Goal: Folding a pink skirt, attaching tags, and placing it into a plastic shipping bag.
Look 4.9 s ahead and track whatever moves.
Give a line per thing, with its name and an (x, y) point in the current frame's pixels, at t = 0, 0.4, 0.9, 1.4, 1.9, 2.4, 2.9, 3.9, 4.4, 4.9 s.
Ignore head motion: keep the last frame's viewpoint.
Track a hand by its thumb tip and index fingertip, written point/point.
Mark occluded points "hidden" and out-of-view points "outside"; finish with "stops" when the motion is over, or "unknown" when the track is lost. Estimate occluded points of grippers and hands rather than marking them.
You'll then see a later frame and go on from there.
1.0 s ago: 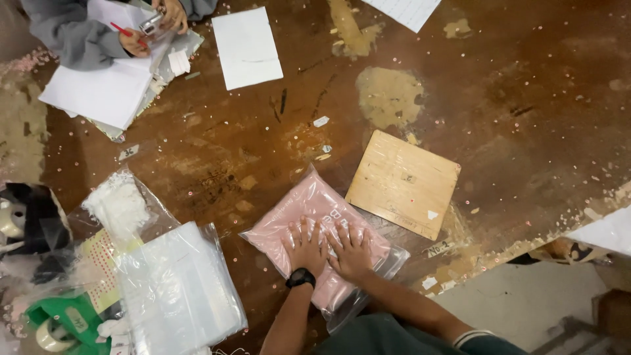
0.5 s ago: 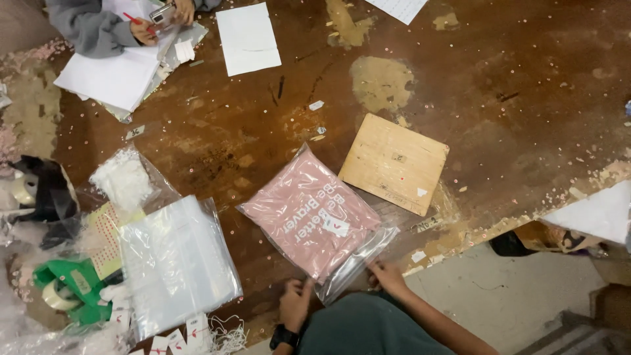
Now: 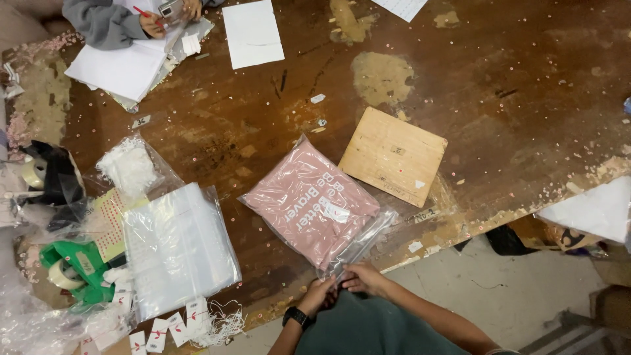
pink garment in clear plastic bag: (314, 208) (315, 210) (314, 214) (330, 213) (481, 229) hidden hidden hidden hidden hidden
small red thread snips: hidden hidden hidden hidden hidden outside outside outside (469, 10) (451, 159)
left hand: (336, 275)/(337, 291) (333, 277)/(331, 291) (324, 283)/(325, 294) (365, 293)/(368, 301) (404, 254)/(405, 243) (417, 208)/(412, 205) (409, 233)/(403, 223) (472, 81)/(469, 69) (473, 51)/(468, 43) (475, 148)/(471, 135)
right hand: (342, 266)/(341, 272) (358, 254)/(357, 256) (379, 228)/(376, 234) (360, 227)/(360, 229) (502, 221)/(495, 217) outside (409, 227)/(404, 212) (472, 26)/(476, 18) outside (463, 149)/(457, 151)

